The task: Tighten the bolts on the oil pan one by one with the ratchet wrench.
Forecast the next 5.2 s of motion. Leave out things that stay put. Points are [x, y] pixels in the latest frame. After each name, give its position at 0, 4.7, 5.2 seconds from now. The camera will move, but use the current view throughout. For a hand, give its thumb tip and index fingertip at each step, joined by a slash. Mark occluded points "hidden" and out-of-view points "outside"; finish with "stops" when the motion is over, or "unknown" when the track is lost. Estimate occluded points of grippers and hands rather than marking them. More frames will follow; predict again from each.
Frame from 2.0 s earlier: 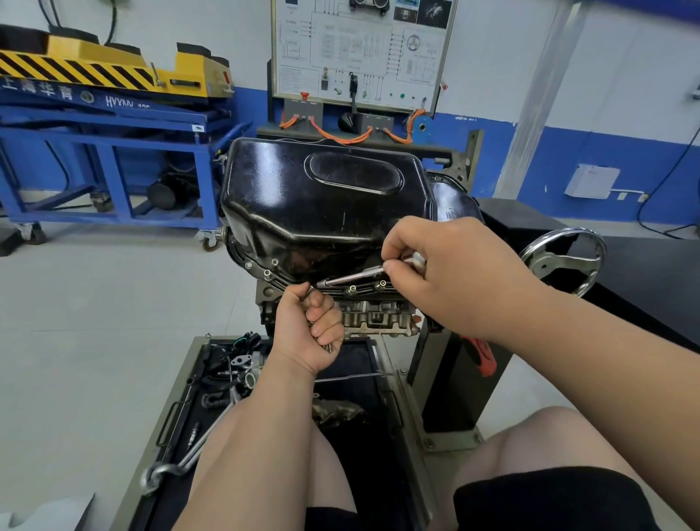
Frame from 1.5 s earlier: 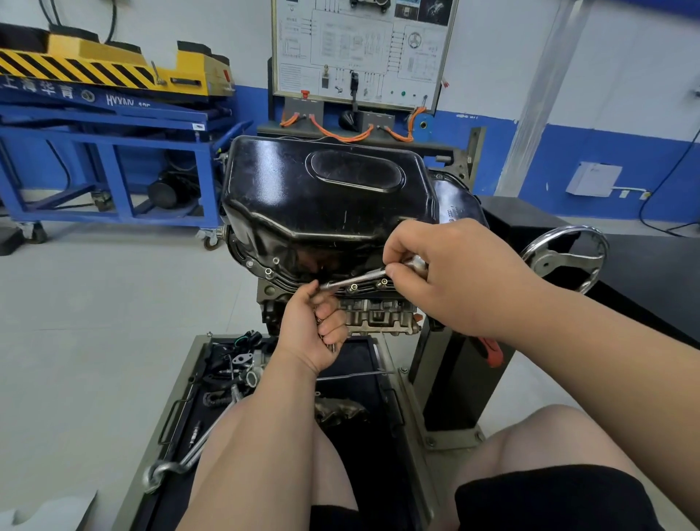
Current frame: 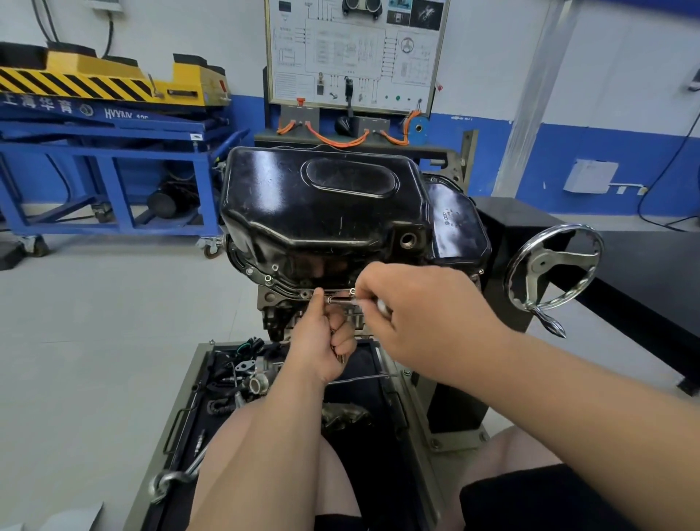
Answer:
handful of small metal bolts: [338, 354] hidden [325, 340]

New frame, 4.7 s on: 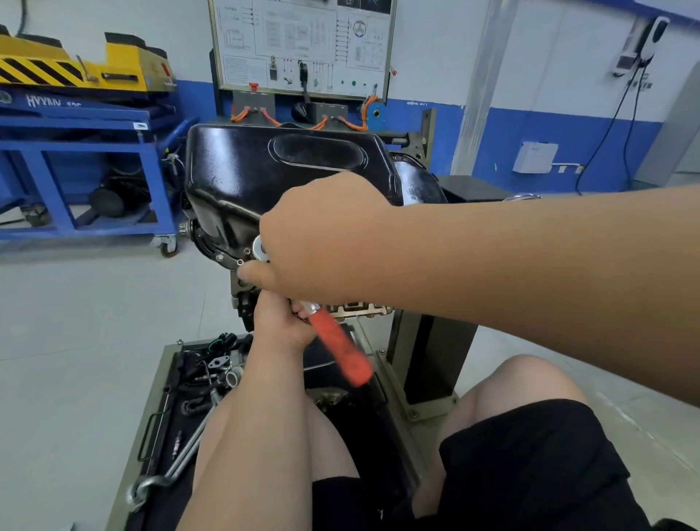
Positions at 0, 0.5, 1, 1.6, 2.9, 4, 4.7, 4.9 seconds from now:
ratchet wrench with red handle and extension bar: hidden hidden [294, 209] [403, 151] [552, 222] [508, 135] [562, 67] [558, 71]
handful of small metal bolts: hidden [304, 318] [294, 310] [268, 327] [476, 259] [475, 177] [447, 169] [449, 171]

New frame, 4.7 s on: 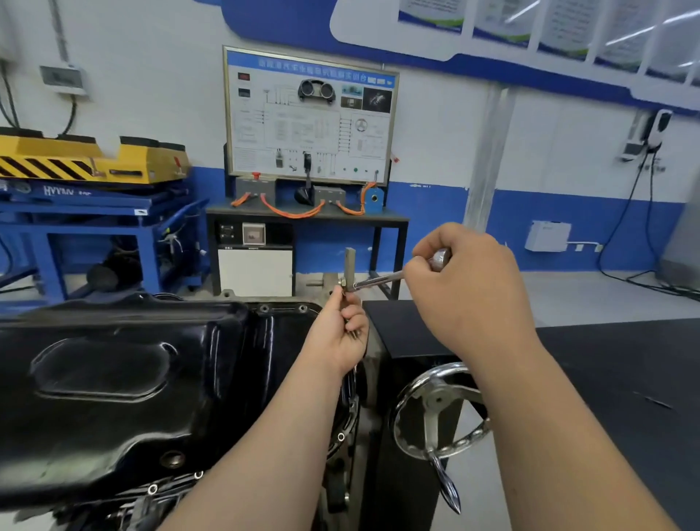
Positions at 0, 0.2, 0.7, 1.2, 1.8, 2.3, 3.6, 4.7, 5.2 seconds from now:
ratchet wrench with red handle and extension bar: [437, 262] [433, 267] [444, 279] [428, 312] [405, 303] [384, 298] [369, 287] [366, 325] [347, 317]
handful of small metal bolts: [353, 331] [354, 334] [360, 337] [376, 349] [372, 355] [366, 352] [326, 295] stops
left hand: [339, 286]/[355, 292] [339, 286]/[353, 294] [338, 288]/[355, 299] [353, 309]/[362, 317] [354, 321]/[355, 330] [348, 322]/[348, 328] [347, 303]/[322, 308] [351, 303]/[357, 310] [350, 294]/[349, 299]
right hand: [416, 255]/[412, 260] [413, 263]/[408, 265] [420, 273]/[416, 274] [400, 311]/[399, 311] [385, 305]/[383, 308] [369, 298]/[367, 302] [325, 265]/[322, 257] [340, 269]/[375, 281] [329, 270]/[379, 280]

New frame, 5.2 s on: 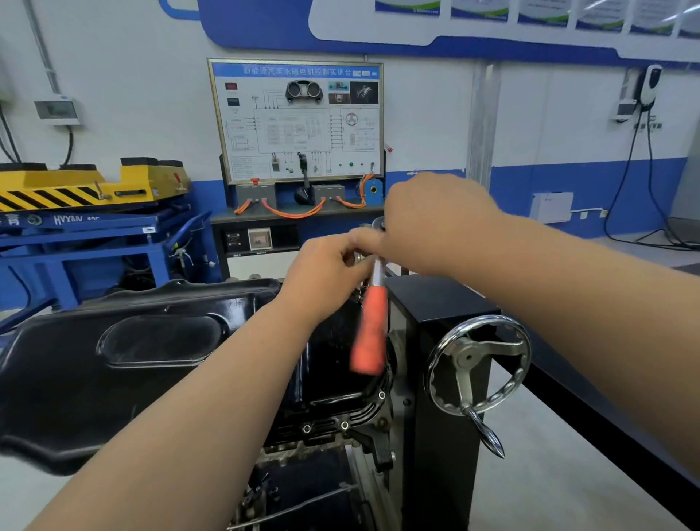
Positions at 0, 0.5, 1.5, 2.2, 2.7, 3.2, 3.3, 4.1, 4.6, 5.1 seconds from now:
ratchet wrench with red handle and extension bar: [377, 274] [370, 243] [371, 236] [399, 183] [414, 192] [417, 207] [420, 205] [434, 199] [450, 204] [450, 251]
left hand: [376, 255]/[376, 261] [354, 255]/[348, 242] [319, 252]/[316, 266] [303, 257]/[302, 258] [319, 251]/[326, 253] [338, 268]/[330, 266] [334, 275]/[328, 266] [335, 284]/[328, 272] [341, 281]/[333, 275] [336, 293]/[330, 287]
right hand: [357, 228]/[406, 228] [361, 238]/[367, 233] [370, 223]/[358, 219] [387, 182]/[382, 192] [399, 195]/[393, 200] [399, 211]/[394, 216] [401, 208]/[396, 213] [414, 206]/[407, 213] [430, 212]/[425, 216] [435, 248]/[432, 253]

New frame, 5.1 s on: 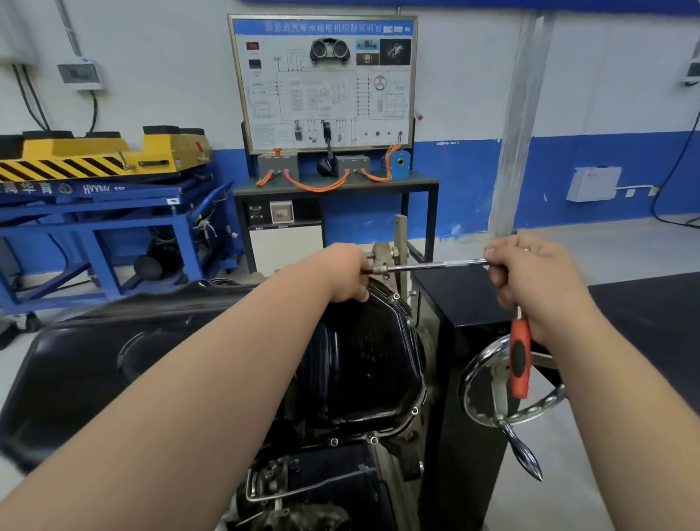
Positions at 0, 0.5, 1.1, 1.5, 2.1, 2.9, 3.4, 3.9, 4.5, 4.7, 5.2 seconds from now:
ratchet wrench with red handle and extension bar: [505, 261] [513, 258] [498, 242] [497, 238] [387, 227] [365, 231] [375, 219] [363, 203] [382, 215] [382, 209] [384, 222]
handful of small metal bolts: hidden hidden hidden hidden hidden [349, 241] [348, 245] [352, 243] [353, 246] [351, 245] [358, 255]
left hand: [367, 294]/[360, 288] [363, 287]/[364, 280] [364, 278]/[373, 276] [363, 279]/[371, 276] [357, 278]/[363, 274] [383, 263]/[368, 264] [381, 257]/[375, 256] [374, 237]/[359, 261] [381, 245]/[371, 255] [385, 244]/[384, 248] [381, 247]/[373, 257]
right hand: [486, 255]/[483, 262] [493, 253]/[484, 261] [472, 244]/[463, 251] [472, 238]/[462, 244] [377, 225]/[370, 227] [360, 215]/[368, 217] [377, 226]/[385, 220] [366, 209]/[377, 212] [365, 231]/[406, 226] [376, 214]/[404, 215] [394, 210]/[385, 218]

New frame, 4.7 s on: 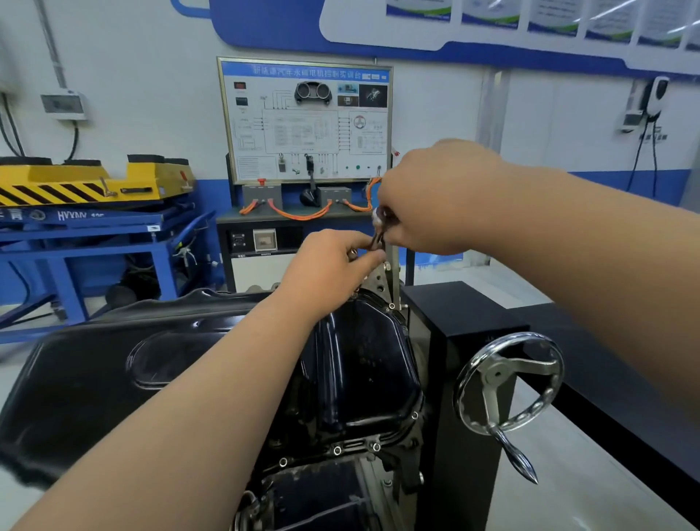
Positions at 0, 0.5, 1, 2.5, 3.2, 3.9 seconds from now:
ratchet wrench with red handle and extension bar: [384, 217] [386, 228] [376, 223] [372, 194] [370, 190] [365, 185]
left hand: [384, 251]/[384, 255] [381, 253]/[373, 264] [376, 249]/[380, 271] [308, 282]/[308, 291] [320, 293]/[316, 285] [315, 296]/[314, 285]
right hand: [380, 219]/[406, 219] [397, 216]/[389, 222] [380, 220]/[399, 222] [353, 191]/[357, 200] [352, 190]/[356, 200] [345, 185]/[345, 191]

